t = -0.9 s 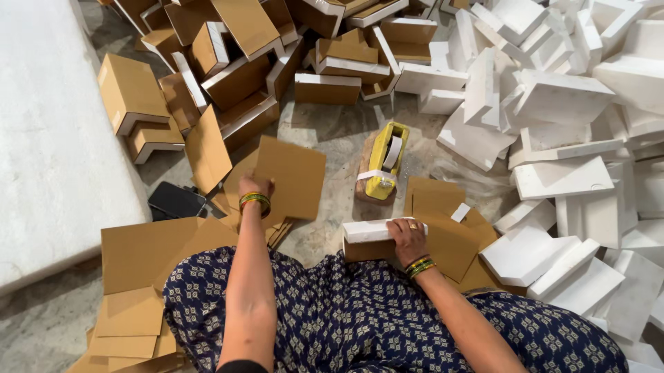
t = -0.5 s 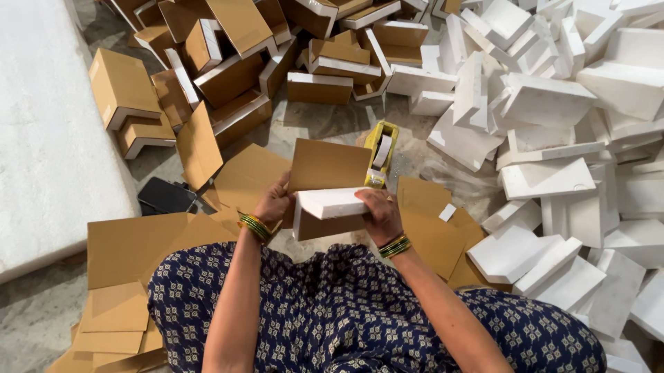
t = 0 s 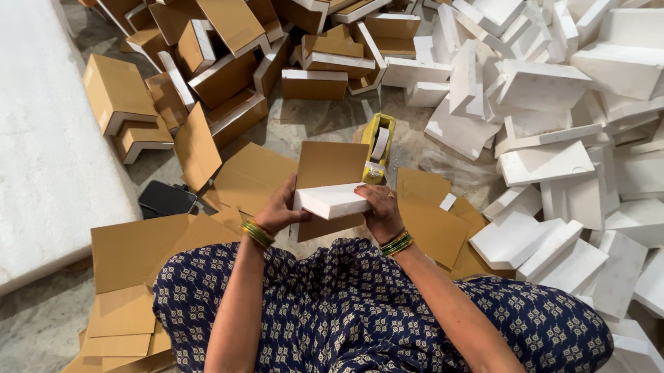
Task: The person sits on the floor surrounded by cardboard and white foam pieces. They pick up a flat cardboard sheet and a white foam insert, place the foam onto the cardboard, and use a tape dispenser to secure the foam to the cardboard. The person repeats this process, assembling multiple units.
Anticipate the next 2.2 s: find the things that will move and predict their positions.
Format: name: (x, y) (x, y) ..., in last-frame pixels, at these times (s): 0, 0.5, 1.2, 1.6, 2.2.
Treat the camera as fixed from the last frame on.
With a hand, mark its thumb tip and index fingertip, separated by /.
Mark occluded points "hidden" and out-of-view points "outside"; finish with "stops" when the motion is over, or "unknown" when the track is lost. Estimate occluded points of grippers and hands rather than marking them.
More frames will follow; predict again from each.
white foam corner piece with cardboard lining: (332, 207) (349, 212) (342, 220) stops
left hand: (310, 217)/(307, 173) (325, 212)/(329, 194) (363, 217)/(362, 199) (361, 219)/(363, 205) (359, 220)/(359, 206)
right hand: (359, 203)/(358, 191) (371, 215)/(374, 192) (365, 218)/(367, 202) (373, 175)/(374, 175) (386, 198)/(386, 197)

